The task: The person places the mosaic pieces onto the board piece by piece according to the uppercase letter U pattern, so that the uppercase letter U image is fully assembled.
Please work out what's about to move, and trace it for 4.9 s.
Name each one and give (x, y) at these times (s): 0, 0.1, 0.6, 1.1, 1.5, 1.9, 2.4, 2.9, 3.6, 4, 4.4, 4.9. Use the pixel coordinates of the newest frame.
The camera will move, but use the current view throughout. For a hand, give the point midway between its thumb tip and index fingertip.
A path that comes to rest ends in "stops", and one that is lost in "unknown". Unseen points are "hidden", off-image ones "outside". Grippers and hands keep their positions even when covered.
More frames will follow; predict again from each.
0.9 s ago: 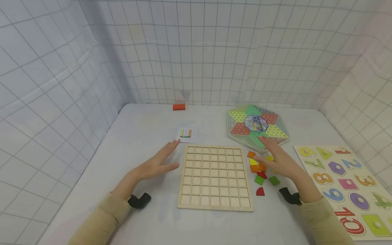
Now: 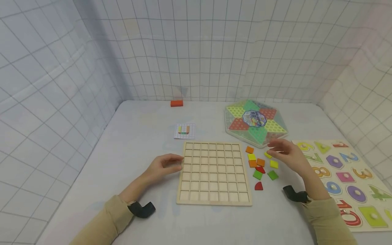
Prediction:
yellow square mosaic tile: (274, 164) (274, 164) (274, 164) (274, 164) (274, 164) (274, 163) (274, 164) (274, 164) (274, 164) (274, 164) (269, 160) (241, 148)
right hand: (262, 148) (263, 149) (264, 153) (264, 157) (265, 161) (265, 163) (266, 163) (266, 164) (267, 164) (267, 164) (262, 160) (233, 149)

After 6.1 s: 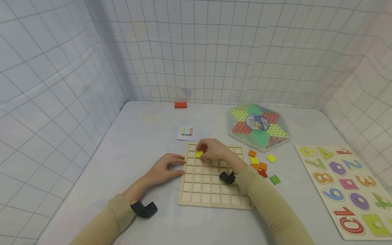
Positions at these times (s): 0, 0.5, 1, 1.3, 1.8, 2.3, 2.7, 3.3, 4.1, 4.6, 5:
right hand: (192, 154) (192, 154) (193, 153) (199, 147) (228, 136) (254, 138) (260, 142) (265, 144) (265, 151) (264, 153) (264, 154)

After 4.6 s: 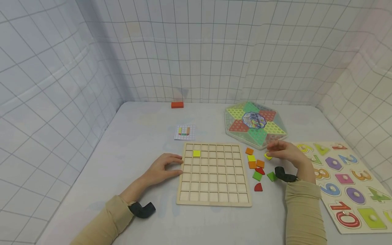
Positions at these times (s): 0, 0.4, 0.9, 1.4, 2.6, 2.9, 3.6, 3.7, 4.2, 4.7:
yellow square mosaic tile: (268, 156) (268, 156) (268, 154) (268, 154) (268, 149) (258, 139) (223, 137) (219, 139) (198, 149) (196, 156)
right hand: (261, 151) (261, 152) (261, 153) (262, 154) (262, 150) (253, 141) (218, 140) (214, 141) (193, 150) (190, 156)

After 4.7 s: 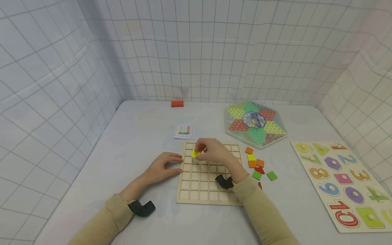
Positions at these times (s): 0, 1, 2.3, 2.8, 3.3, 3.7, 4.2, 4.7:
right hand: (190, 155) (190, 158) (190, 159) (190, 159) (190, 159) (190, 159) (198, 151) (217, 147)

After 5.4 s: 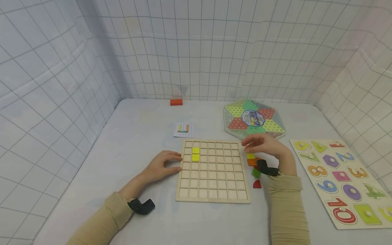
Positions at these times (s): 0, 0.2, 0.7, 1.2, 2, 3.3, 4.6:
right hand: (238, 148) (241, 149) (243, 152) stops

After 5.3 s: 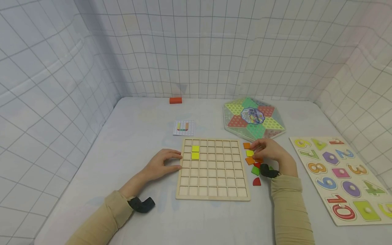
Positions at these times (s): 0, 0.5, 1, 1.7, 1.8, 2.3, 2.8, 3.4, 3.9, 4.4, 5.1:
yellow square mosaic tile: (250, 152) (250, 152) (251, 149) (243, 137) (239, 137) (209, 146) (199, 156) (195, 163) stops
right hand: (245, 153) (245, 152) (246, 150) (238, 139) (234, 139) (205, 147) (193, 157) (190, 164) (189, 164) (189, 164) (206, 152)

